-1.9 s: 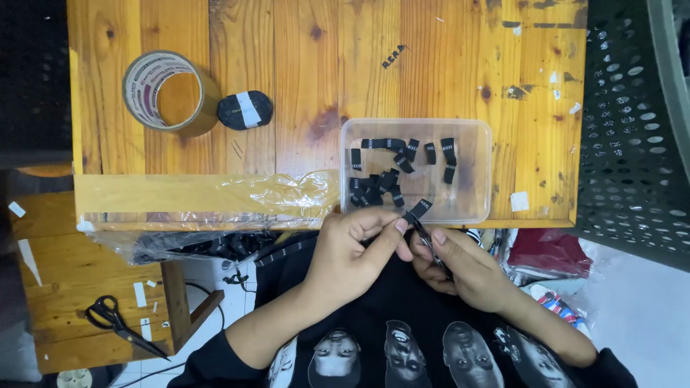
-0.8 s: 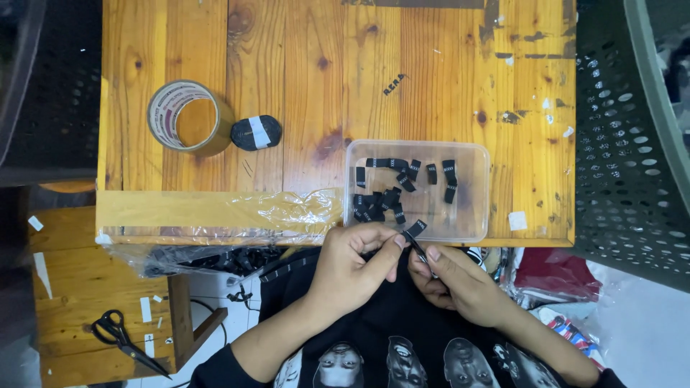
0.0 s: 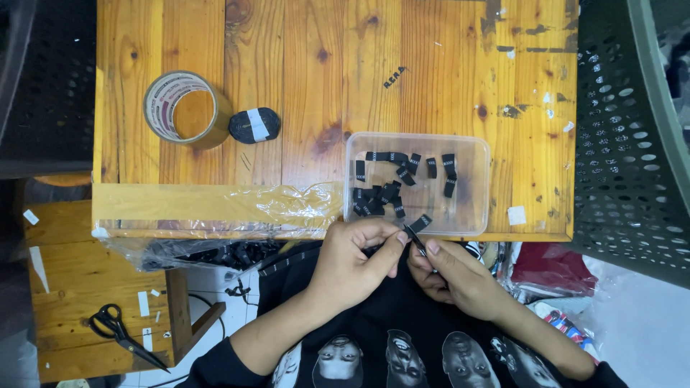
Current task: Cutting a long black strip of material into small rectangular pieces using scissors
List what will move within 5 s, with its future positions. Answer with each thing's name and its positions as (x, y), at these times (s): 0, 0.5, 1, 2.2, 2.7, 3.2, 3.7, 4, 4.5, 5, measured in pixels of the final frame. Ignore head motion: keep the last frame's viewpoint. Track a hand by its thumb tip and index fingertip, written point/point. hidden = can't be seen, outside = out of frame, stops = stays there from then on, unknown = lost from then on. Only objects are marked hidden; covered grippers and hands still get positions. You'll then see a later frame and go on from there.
small black thread snips: (419, 246) (420, 246) (418, 243) (498, 222) (466, 240) (434, 256) (427, 250) (426, 225) (428, 154) (437, 174)
long black label strip: (410, 231) (411, 231) (403, 232) (425, 245) (405, 231) (403, 219) (401, 216) (392, 199) (402, 128) (409, 156)
clear plastic container: (417, 184) (417, 184) (417, 184) (417, 184) (417, 184) (417, 184) (417, 184) (417, 184) (417, 105) (417, 103)
left hand: (406, 237)/(405, 261) (407, 236)/(408, 257) (403, 235)/(413, 245) (414, 255)/(415, 269) (401, 239)/(407, 232) (397, 229)/(404, 227) (398, 225)/(407, 226) (388, 206)/(395, 200) (398, 130)/(406, 127) (408, 167)/(416, 158)
right hand: (428, 243)/(429, 276) (429, 242)/(428, 274) (431, 239)/(424, 275) (467, 226)/(463, 232) (487, 249)/(438, 248) (442, 250)/(424, 275) (434, 242)/(426, 271) (431, 208)/(412, 234) (434, 137)/(419, 165) (446, 160)/(442, 194)

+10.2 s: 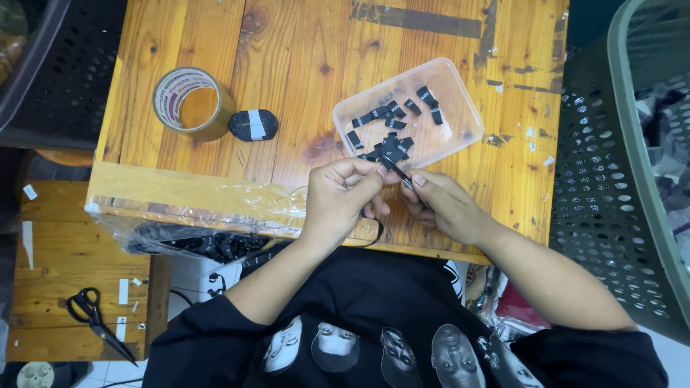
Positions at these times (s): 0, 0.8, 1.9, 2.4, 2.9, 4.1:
small black thread snips: (404, 180) (404, 179) (412, 175) (512, 134) (425, 155) (422, 172)
long black label strip: (384, 166) (384, 167) (380, 167) (357, 205) (391, 182) (375, 155)
clear plastic container: (408, 116) (408, 116) (408, 116) (407, 151) (424, 166) (424, 166)
left hand: (386, 171)/(392, 166) (386, 171)/(392, 166) (380, 167)/(386, 162) (379, 197)/(380, 202) (386, 185)/(396, 181) (372, 165)/(371, 157)
right hand: (419, 174)/(414, 204) (417, 175)/(414, 206) (424, 175)/(415, 199) (530, 134)/(491, 143) (411, 177)/(419, 165) (435, 168)/(419, 197)

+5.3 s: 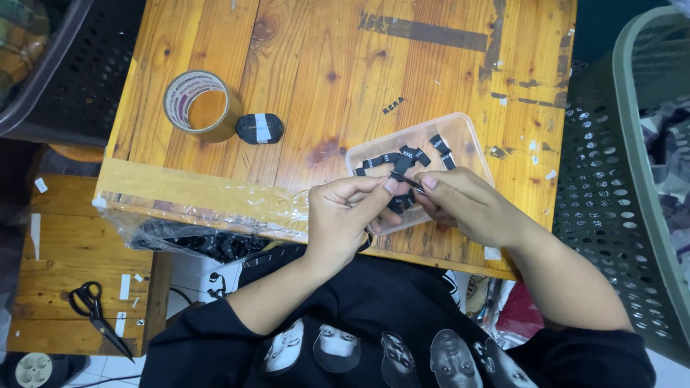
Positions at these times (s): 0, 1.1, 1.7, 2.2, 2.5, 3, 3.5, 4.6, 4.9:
small black thread snips: (413, 184) (411, 182) (407, 182) (406, 182) (405, 181) (406, 183) (414, 176) (467, 150) (449, 157)
long black label strip: (397, 172) (396, 172) (395, 173) (394, 174) (394, 173) (396, 174) (390, 177) (411, 183) (386, 167)
left hand: (394, 183)/(400, 175) (395, 184)/(398, 176) (394, 183)/(396, 177) (394, 183)/(397, 177) (393, 184)/(396, 178) (394, 185)/(399, 181) (389, 182)/(396, 177) (406, 197)/(412, 192) (387, 176)/(390, 166)
right hand: (423, 172)/(432, 219) (417, 173)/(436, 216) (414, 171)/(430, 215) (412, 171)/(433, 214) (413, 172)/(431, 217) (413, 174)/(426, 221) (425, 168)/(426, 207) (432, 165)/(431, 157) (458, 143)/(422, 168)

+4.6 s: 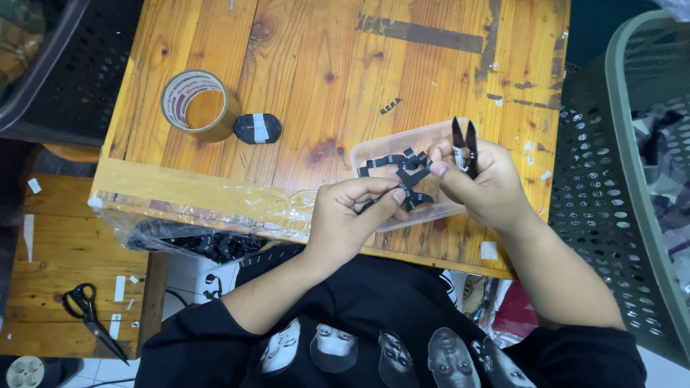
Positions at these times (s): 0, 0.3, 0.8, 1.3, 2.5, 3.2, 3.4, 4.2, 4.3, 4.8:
small black thread snips: (465, 150) (446, 157) (412, 179) (412, 181) (407, 180) (405, 181) (405, 180) (454, 162) (460, 159) (454, 155)
long black label strip: (410, 182) (385, 166) (388, 163) (394, 165) (396, 172) (395, 174) (392, 179) (406, 187) (407, 184) (391, 173)
left hand: (405, 196)/(410, 191) (386, 175)/(389, 165) (388, 175)/(390, 165) (393, 180)/(394, 167) (394, 184)/(396, 174) (393, 185)/(395, 177) (394, 186)/(396, 179) (401, 193)/(410, 190) (400, 195)/(406, 187) (386, 184)/(392, 178)
right hand: (430, 165)/(429, 157) (456, 142)/(420, 167) (423, 164)/(413, 207) (420, 160)/(421, 208) (415, 162)/(423, 212) (413, 163)/(423, 214) (411, 163)/(423, 214) (415, 176)/(415, 175) (420, 167)/(419, 169) (479, 143)/(425, 161)

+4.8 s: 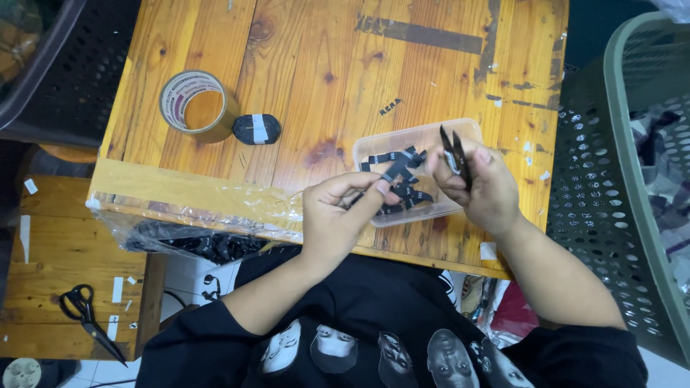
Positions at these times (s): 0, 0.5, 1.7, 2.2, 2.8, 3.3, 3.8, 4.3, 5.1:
small black thread snips: (455, 155) (414, 180) (407, 183) (404, 182) (402, 183) (440, 165) (462, 151) (413, 180) (410, 180)
long black label strip: (391, 174) (389, 166) (396, 169) (395, 171) (392, 179) (396, 182) (410, 176) (389, 164) (396, 167)
left hand: (387, 185)/(393, 178) (387, 178)/(389, 168) (395, 182)/(397, 173) (396, 182)/(397, 175) (398, 185)/(399, 178) (391, 180)/(400, 177) (398, 191)/(407, 185) (388, 176)/(388, 164) (395, 181)/(394, 170)
right hand: (480, 144)/(426, 162) (423, 165)/(414, 205) (415, 163)/(419, 214) (415, 166)/(422, 216) (412, 166)/(422, 216) (399, 188)/(401, 174) (431, 156)/(428, 153) (421, 165)/(407, 204) (419, 158)/(420, 208)

